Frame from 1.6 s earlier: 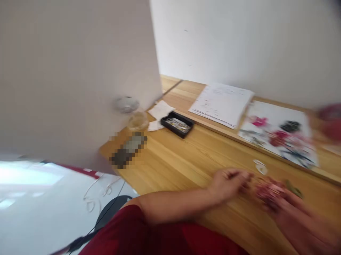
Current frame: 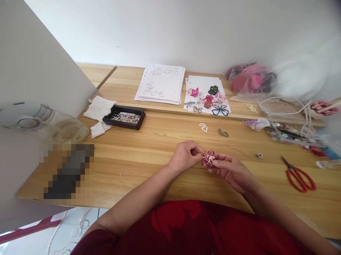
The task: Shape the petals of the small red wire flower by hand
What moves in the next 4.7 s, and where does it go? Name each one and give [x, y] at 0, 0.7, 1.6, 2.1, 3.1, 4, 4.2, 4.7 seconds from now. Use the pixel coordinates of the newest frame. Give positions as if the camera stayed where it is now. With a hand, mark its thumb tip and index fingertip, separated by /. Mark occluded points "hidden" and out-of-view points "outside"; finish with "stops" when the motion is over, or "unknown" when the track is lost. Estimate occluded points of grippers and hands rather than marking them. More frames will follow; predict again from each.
red and gold wire flower: [208, 158] [205, 153] [205, 147] [205, 144] [208, 143] [207, 143] [207, 142] [221, 95]
left hand: [204, 155]/[201, 156] [205, 145]/[202, 147] [196, 137]/[197, 135] [209, 150]/[205, 138] [203, 145]/[202, 142] [202, 146]/[203, 144] [202, 146]/[201, 142] [199, 144]/[199, 143]
right hand: [213, 162]/[206, 156] [213, 159]/[205, 154] [214, 145]/[207, 144] [212, 143]/[208, 143] [214, 141]/[208, 141] [215, 142]/[209, 141] [215, 142]/[209, 141] [225, 95]/[224, 95]

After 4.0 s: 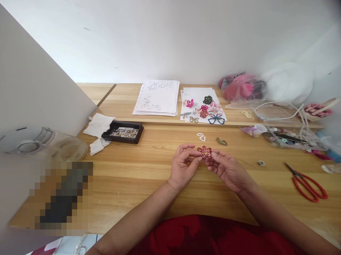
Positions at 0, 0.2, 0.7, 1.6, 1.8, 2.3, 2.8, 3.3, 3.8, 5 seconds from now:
red and gold wire flower: [205, 154] [205, 153] [214, 105] [197, 98] stops
right hand: [212, 154]/[207, 152] [212, 153]/[207, 151] [218, 105]/[217, 105] [199, 97]/[202, 98] [201, 98]/[203, 97] [203, 97]/[201, 96] [202, 98]/[199, 93] [198, 100]/[196, 96] [201, 100]/[198, 96] [198, 100]/[198, 91]

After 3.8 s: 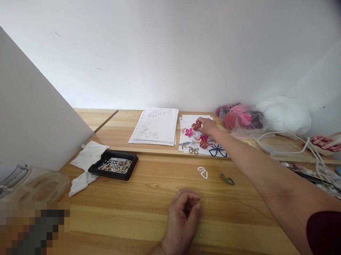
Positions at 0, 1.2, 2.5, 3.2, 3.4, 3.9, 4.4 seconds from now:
dark green wire flower: hidden hidden [220, 125] [241, 180] [246, 180] [248, 180] [248, 178]
right hand: [199, 128]/[196, 124] [197, 128]/[197, 119] [221, 126]/[223, 123] [261, 195]/[253, 172] [264, 197]/[257, 173] [265, 195]/[258, 171] [267, 192]/[259, 168]

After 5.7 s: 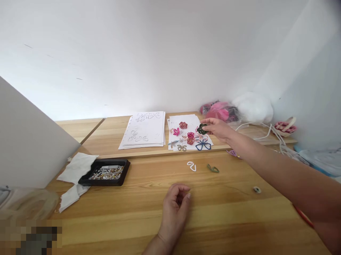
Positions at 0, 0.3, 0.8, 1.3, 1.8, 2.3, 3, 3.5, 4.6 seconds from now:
dark green wire flower: [202, 129] [194, 124] [193, 126] [193, 126] [193, 125] [196, 120] [192, 125] stops
right hand: [202, 129]/[200, 123] [192, 125]/[191, 119] [190, 125]/[190, 123] [191, 123]/[191, 122] [191, 121]/[191, 121] [195, 116]/[195, 117] [193, 122]/[192, 120] [192, 124]/[191, 122] [192, 125]/[193, 121]

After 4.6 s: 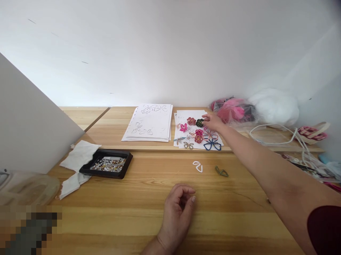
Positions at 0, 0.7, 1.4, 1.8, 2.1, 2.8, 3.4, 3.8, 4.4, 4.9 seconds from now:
small magenta-red wire flower: [199, 132] [199, 130] [198, 165] [193, 189] stops
left hand: [194, 197]/[194, 195] [193, 198]/[195, 195] [187, 190]/[184, 182] [195, 196]/[189, 184] [196, 197]/[190, 184] [195, 198]/[190, 186] [195, 197]/[188, 189] [192, 195]/[190, 187] [194, 196]/[189, 190] [196, 197]/[189, 190]
right hand: [201, 122]/[202, 117] [199, 129]/[199, 128] [198, 163]/[195, 160] [193, 188]/[191, 187] [195, 186]/[192, 185] [195, 187]/[192, 185] [196, 190]/[192, 184] [196, 192]/[193, 183] [196, 192]/[193, 184] [192, 195]/[192, 183]

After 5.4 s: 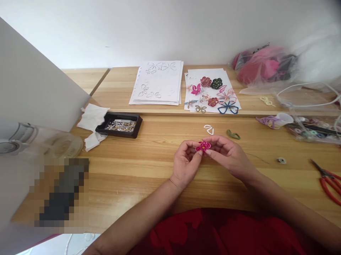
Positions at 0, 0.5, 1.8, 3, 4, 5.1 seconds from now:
small magenta-red wire flower: [204, 147] [204, 147] [204, 148] [206, 147] [205, 147] [223, 107]
right hand: [205, 150]/[204, 142] [209, 147]/[205, 141] [209, 146]/[208, 144] [211, 144]/[210, 142] [211, 146]/[208, 141] [223, 105]/[221, 103]

